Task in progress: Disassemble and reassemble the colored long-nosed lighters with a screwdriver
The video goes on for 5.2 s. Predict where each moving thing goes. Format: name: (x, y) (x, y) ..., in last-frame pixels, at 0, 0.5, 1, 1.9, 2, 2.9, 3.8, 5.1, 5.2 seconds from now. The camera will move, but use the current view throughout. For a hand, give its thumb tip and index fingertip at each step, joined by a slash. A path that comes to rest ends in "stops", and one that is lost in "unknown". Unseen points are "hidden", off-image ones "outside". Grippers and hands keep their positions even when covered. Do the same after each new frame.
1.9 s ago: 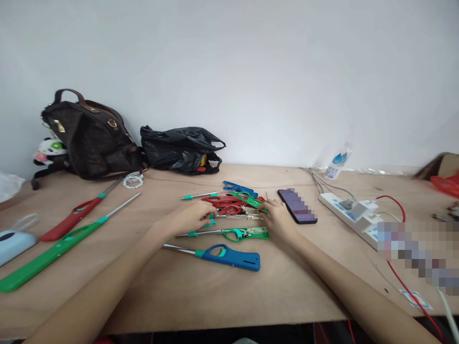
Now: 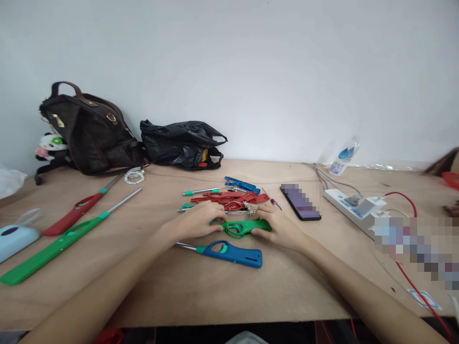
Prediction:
green long-nosed lighter: (241, 230) (242, 230) (241, 230) (241, 230) (241, 230) (239, 223) stops
left hand: (222, 228)/(225, 226) (222, 224)/(225, 228) (222, 224)/(225, 228) (219, 225)/(222, 228) (219, 226)/(222, 228) (223, 224)/(229, 223) (229, 222)/(227, 223) (233, 223)/(227, 222) (233, 222)/(225, 223)
right hand: (252, 231)/(250, 224) (253, 234)/(250, 226) (252, 234)/(249, 225) (252, 237)/(251, 227) (253, 237)/(252, 227) (251, 226)/(248, 221) (246, 224)/(248, 223) (251, 225)/(250, 223) (250, 227)/(249, 224)

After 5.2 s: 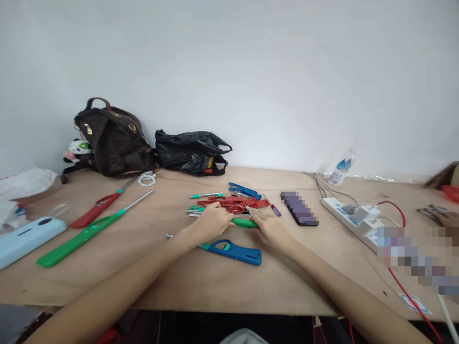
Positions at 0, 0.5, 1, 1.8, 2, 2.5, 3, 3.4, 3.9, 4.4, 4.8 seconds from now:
green long-nosed lighter: (242, 223) (243, 219) (244, 219) (243, 220) (240, 221) (240, 225) (245, 230) (250, 237) (249, 231) (249, 235) (248, 236)
left hand: (236, 223)/(229, 224) (232, 220)/(230, 205) (219, 213)/(215, 216) (231, 217)/(227, 217) (232, 221)/(227, 222) (232, 224)/(225, 228) (237, 228)/(234, 227) (245, 238)/(256, 234) (243, 235)/(255, 232) (245, 240)/(246, 240) (248, 239)/(248, 238)
right hand: (252, 228)/(251, 226) (255, 226)/(253, 221) (258, 225)/(254, 219) (254, 228)/(253, 224) (254, 226)/(252, 225) (254, 230)/(253, 229) (248, 225)/(247, 217) (281, 219)/(276, 220) (284, 230)/(280, 233) (263, 226)/(263, 228) (255, 229)/(256, 231)

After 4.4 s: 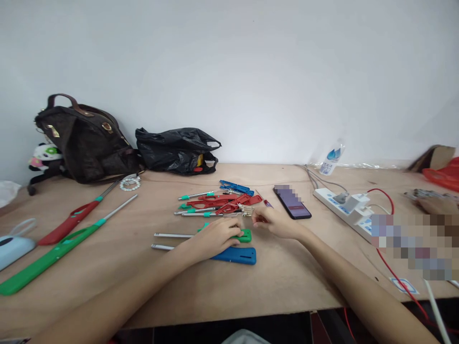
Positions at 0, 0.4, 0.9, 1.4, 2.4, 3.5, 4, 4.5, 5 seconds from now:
small purple-handled screwdriver: (268, 204) (268, 204) (268, 204) (268, 204) (268, 204) (287, 187) (262, 202) (261, 203) (257, 202)
left hand: (238, 241)/(240, 241) (241, 240)/(241, 239) (243, 241)/(238, 232) stops
right hand: (256, 225)/(256, 227) (248, 229)/(249, 230) (247, 231)/(249, 232) (247, 233)/(249, 234) (246, 234)/(249, 234) (283, 182)/(285, 183) (267, 195)/(265, 195) (265, 197)/(263, 197) (251, 204)/(258, 201)

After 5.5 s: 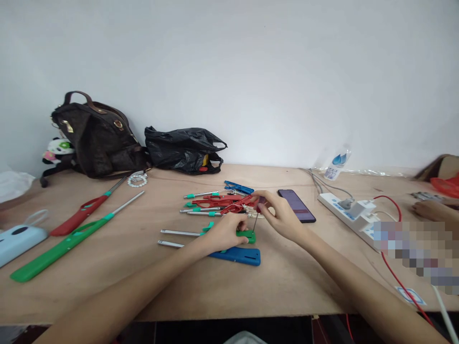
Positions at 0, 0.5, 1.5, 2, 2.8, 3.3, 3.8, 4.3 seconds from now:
right hand: (258, 204)/(252, 200) (258, 205)/(251, 202) (258, 208)/(249, 197) (258, 212)/(244, 201) stops

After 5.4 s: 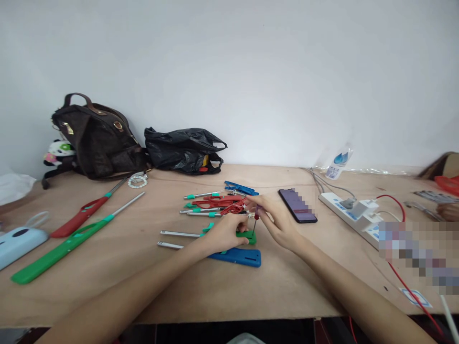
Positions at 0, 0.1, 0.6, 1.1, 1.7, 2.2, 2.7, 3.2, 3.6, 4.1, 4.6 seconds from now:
small purple-handled screwdriver: (257, 212) (257, 211) (259, 211) (256, 209) (258, 210) (256, 212) (258, 210) (258, 209) (257, 210) (256, 210) (264, 205)
right hand: (259, 212)/(246, 201) (257, 212)/(247, 203) (255, 213)/(248, 205) (256, 212)/(246, 202) (255, 214)/(246, 205) (255, 214)/(245, 208) (254, 214)/(250, 209) (259, 209)/(249, 202) (253, 214)/(256, 212) (250, 212)/(261, 214) (261, 204)/(264, 202)

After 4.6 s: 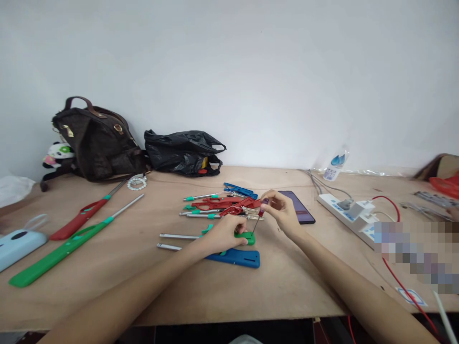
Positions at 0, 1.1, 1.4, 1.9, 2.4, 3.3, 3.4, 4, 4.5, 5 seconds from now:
green long-nosed lighter: (242, 237) (233, 237) stops
red lighter casing half: (230, 204) (230, 204) (230, 204) (230, 204) (238, 203) (238, 205) (239, 206) (238, 225) stops
left hand: (245, 243)/(238, 235) (237, 223)/(238, 224) (231, 220)/(233, 222) (230, 214)/(236, 216) (224, 203)/(230, 205) (219, 196)/(224, 197) (223, 199)/(227, 201) (225, 228)/(232, 236) (212, 215)/(214, 217) (208, 212)/(212, 214)
right hand: (260, 206)/(263, 204) (266, 207)/(261, 204) (257, 214)/(252, 214) (254, 218)/(245, 214) (254, 216)/(246, 204) (255, 216)/(252, 214) (257, 217)/(253, 215) (250, 228)/(247, 231) (258, 217)/(257, 218) (257, 215)/(254, 214)

